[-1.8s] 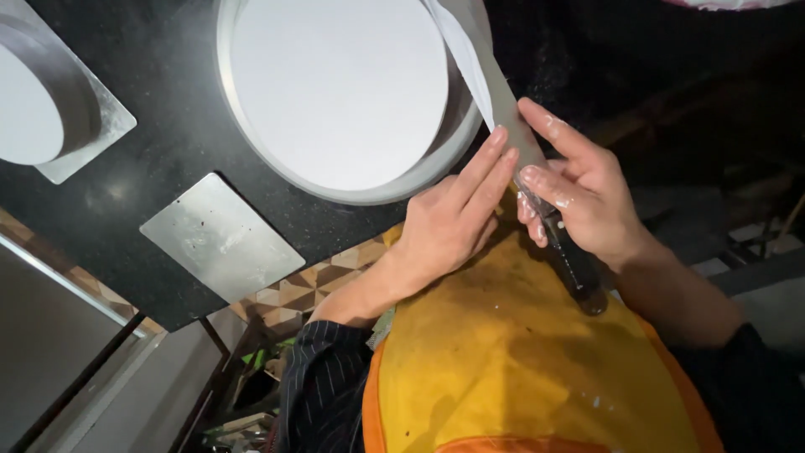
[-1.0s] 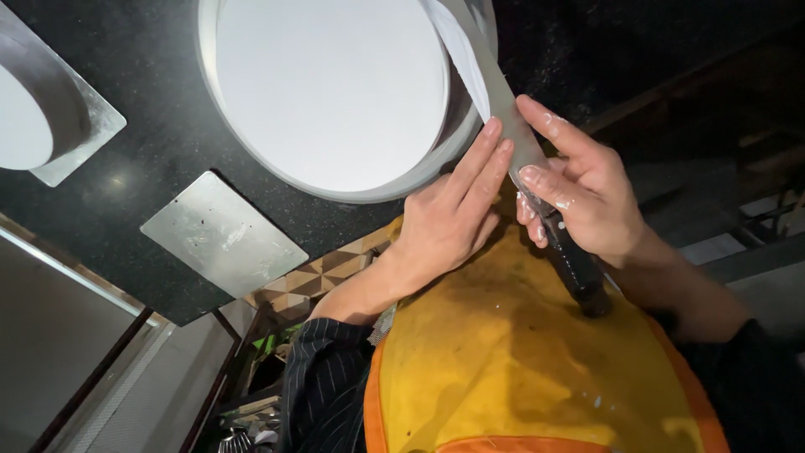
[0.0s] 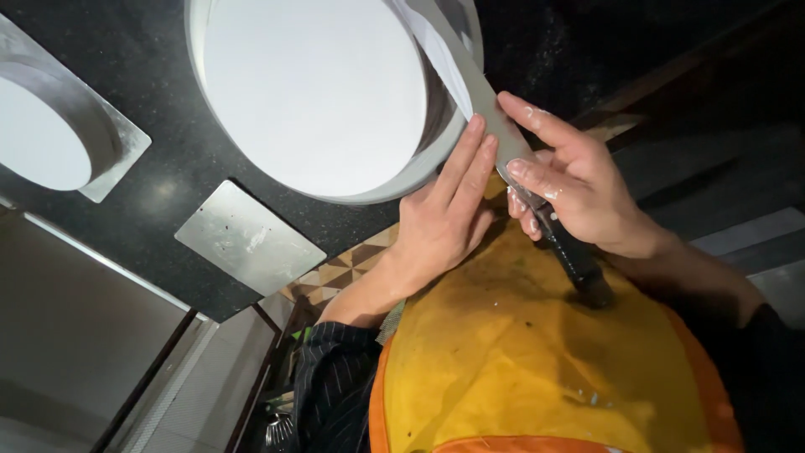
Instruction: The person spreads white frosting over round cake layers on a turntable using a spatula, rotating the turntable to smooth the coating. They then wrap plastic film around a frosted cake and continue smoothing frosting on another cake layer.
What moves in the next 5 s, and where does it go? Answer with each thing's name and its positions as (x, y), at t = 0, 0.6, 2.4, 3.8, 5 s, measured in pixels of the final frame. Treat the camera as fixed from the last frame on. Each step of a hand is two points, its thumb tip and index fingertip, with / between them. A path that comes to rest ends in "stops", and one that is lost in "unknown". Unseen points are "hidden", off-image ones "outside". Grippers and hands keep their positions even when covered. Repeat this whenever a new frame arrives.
long metal spatula with black handle: (503, 136) (683, 4) (293, 134) hidden hidden
round silver cake turntable: (333, 68) (333, 68) (350, 50) (371, 87) (377, 71)
smooth white frosted round cake: (314, 78) (314, 78) outside hidden hidden
left hand: (480, 201)/(492, 138) (460, 220)/(481, 171) (382, 113)/(405, 110) (311, 110)/(322, 103) (313, 108)/(332, 112)
right hand: (516, 170)/(503, 101) (669, 55)/(662, 55) (343, 133)/(319, 122) (353, 167)/(337, 154) unknown

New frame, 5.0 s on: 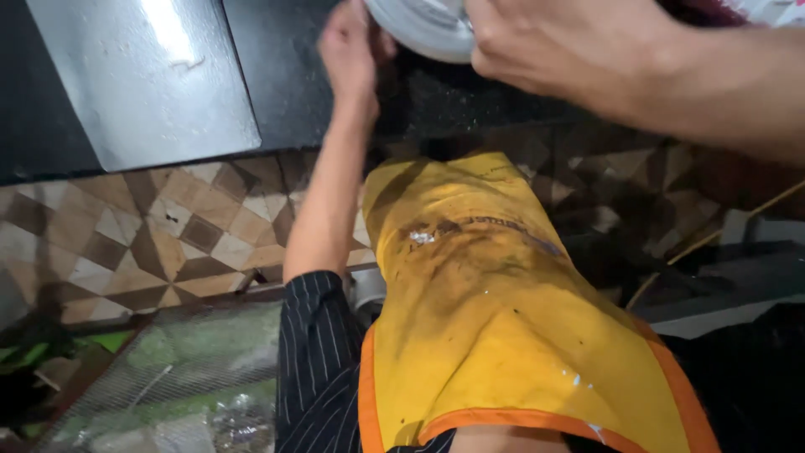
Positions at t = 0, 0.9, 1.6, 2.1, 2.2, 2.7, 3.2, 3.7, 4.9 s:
long metal spatula with black handle: hidden (633, 155) outside (551, 52) (551, 45) (546, 30) (529, 62) (422, 97) (382, 147)
round silver cake turntable: (434, 18) outside outside outside outside outside stops
smooth white frosted round cake: hidden outside outside outside outside outside outside (303, 33) (93, 31)
shiny square silver cake board: (148, 65) (148, 65) (148, 65) (148, 65) (148, 65) (165, 62) (178, 126) (250, 80) (136, 47)
left hand: (356, 6)/(371, 25) outside/(368, 7) outside outside outside (185, 129)/(143, 162) (175, 205)/(177, 174) (189, 156)/(215, 101) (108, 124)/(127, 81)

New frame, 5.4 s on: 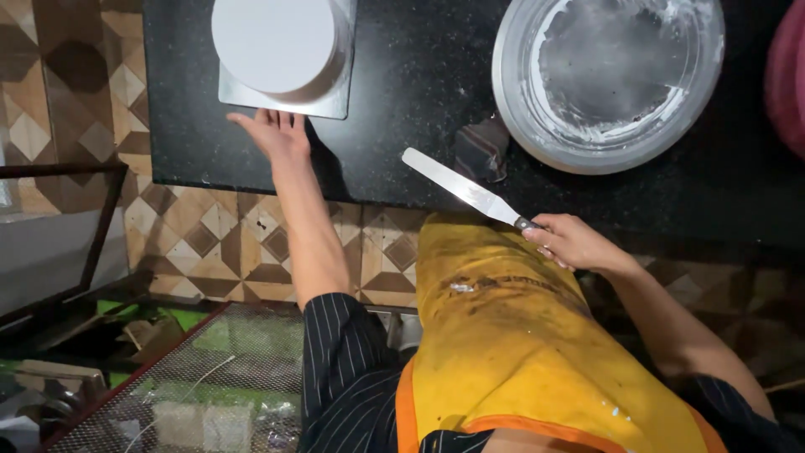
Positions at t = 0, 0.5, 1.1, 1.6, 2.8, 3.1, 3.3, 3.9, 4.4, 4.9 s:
long metal spatula with black handle: (482, 199) (534, 190) (670, 87) (632, 88) outside outside outside (699, 285) (490, 173) (676, 102)
round silver cake turntable: (608, 68) (608, 68) (563, 45) outside stops
smooth white frosted round cake: (274, 35) outside stops
shiny square silver cake board: (287, 50) outside stops
small dark cloth: (482, 150) (482, 150) (482, 150) (482, 150) (387, 153) (417, 108) (438, 97) (504, 64) (412, 97) (452, 105)
left hand: (226, 119)/(265, 96) (243, 77)/(260, 68) (473, 74)/(489, 77) (559, 177)/(565, 189) (377, 78)/(367, 65) (381, 92)/(373, 75) (462, 49)/(459, 30) (457, 57)/(456, 37) (394, 76)/(386, 77) outside
right hand: (528, 232)/(538, 246) (556, 246)/(554, 234) (687, 133)/(695, 108) (660, 132)/(671, 106) (782, 278)/(785, 276) outside (772, 311)/(798, 313) (695, 358)/(696, 342) (534, 218)/(536, 206) (656, 153)/(668, 135)

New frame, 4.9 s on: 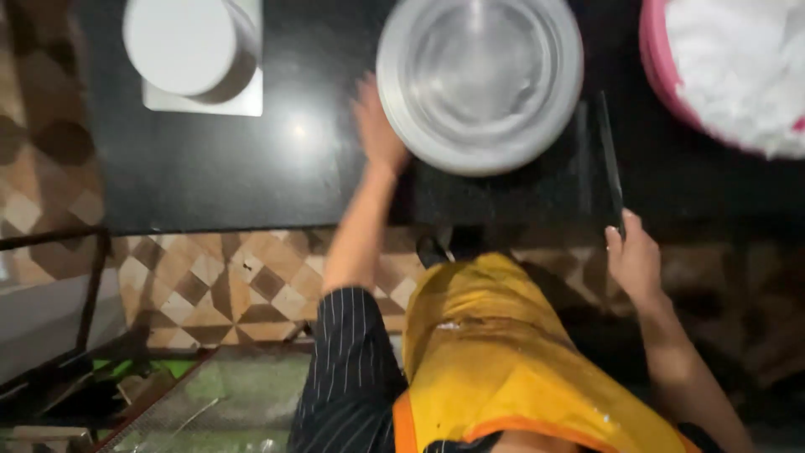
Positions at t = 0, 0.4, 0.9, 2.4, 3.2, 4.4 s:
long metal spatula with black handle: (614, 182) (567, 187) hidden hidden hidden hidden
wider white frosted round cake: outside outside outside (505, 6) (506, 179) (492, 168)
frosting-smeared square silver cake board: outside outside outside (487, 23) (512, 178) (490, 175)
small dark cloth: (403, 231) (432, 237) (472, 244) stops
left hand: (403, 110)/(381, 84) (390, 203)/(365, 176) (153, 94)/(141, 74) (375, 117)/(358, 41) (439, 251)/(413, 216) (428, 244)/(409, 218)
right hand: (606, 228)/(615, 210) (574, 207)/(588, 182) (459, 99)/(448, 64) (568, 95)/(569, 59) (553, 219)/(557, 223) (545, 229)/(550, 213)

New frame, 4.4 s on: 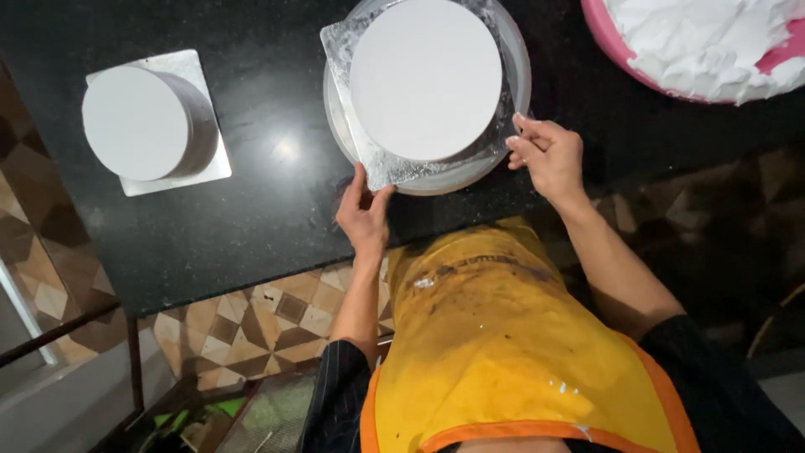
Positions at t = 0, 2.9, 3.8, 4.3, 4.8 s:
metal frosting spatula with dark handle: hidden (753, 12) (510, 95) (515, 135) (533, 75)
round silver cake turntable: (428, 91) (428, 91) (447, 103) (463, 101) (450, 103)
wider white frosted round cake: (425, 79) (396, 88) (444, 84) (464, 87) (451, 87)
frosting-smeared square silver cake board: (425, 88) (400, 91) (439, 95) (455, 93) (448, 97)
left hand: (389, 188)/(359, 165) (366, 198)/(346, 181) (397, 184)/(402, 182) (417, 198)/(433, 193) (406, 193)/(423, 192)
right hand: (512, 138)/(514, 118) (765, 26)/(783, 8) (557, 142)/(542, 106) (552, 162)/(529, 143) (561, 146)/(553, 116)

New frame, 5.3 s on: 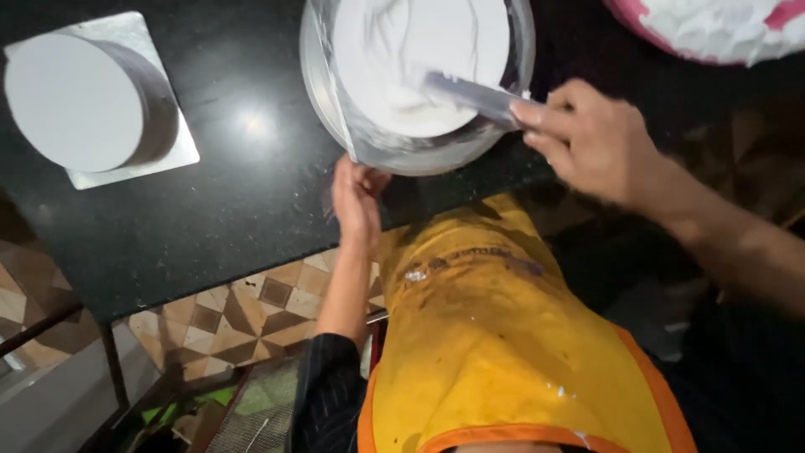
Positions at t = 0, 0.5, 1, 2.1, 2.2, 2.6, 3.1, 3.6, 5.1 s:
metal frosting spatula with dark handle: (493, 102) (501, 97) (511, 92) (512, 83) (519, 79) (507, 89) (501, 81) (500, 88) (684, 101)
round silver cake turntable: (416, 63) (412, 60) (413, 60) (407, 65) (411, 62) (408, 66) (406, 64) (410, 63) (380, 60)
wider white frosted round cake: (421, 53) (415, 50) (416, 51) (409, 56) (414, 53) (411, 54) (410, 55) (410, 56) (375, 45)
frosting-smeared square silver cake board: (420, 63) (410, 60) (413, 60) (407, 65) (412, 63) (409, 65) (408, 65) (407, 64) (382, 55)
left hand: (358, 162)/(375, 159) (392, 170)/(408, 164) (369, 168)/(374, 161) (408, 188)/(420, 171) (371, 171)/(385, 158) (391, 174)/(394, 165) (417, 185)/(428, 186) (402, 163)/(414, 170) (351, 170)/(360, 172)
right hand: (535, 122)/(522, 90) (541, 122)/(531, 91) (544, 122)/(533, 92) (560, 122)/(550, 92) (561, 125)/(551, 93) (555, 128)/(542, 98) (549, 125)/(537, 93) (548, 128)/(536, 96) (690, 146)/(689, 116)

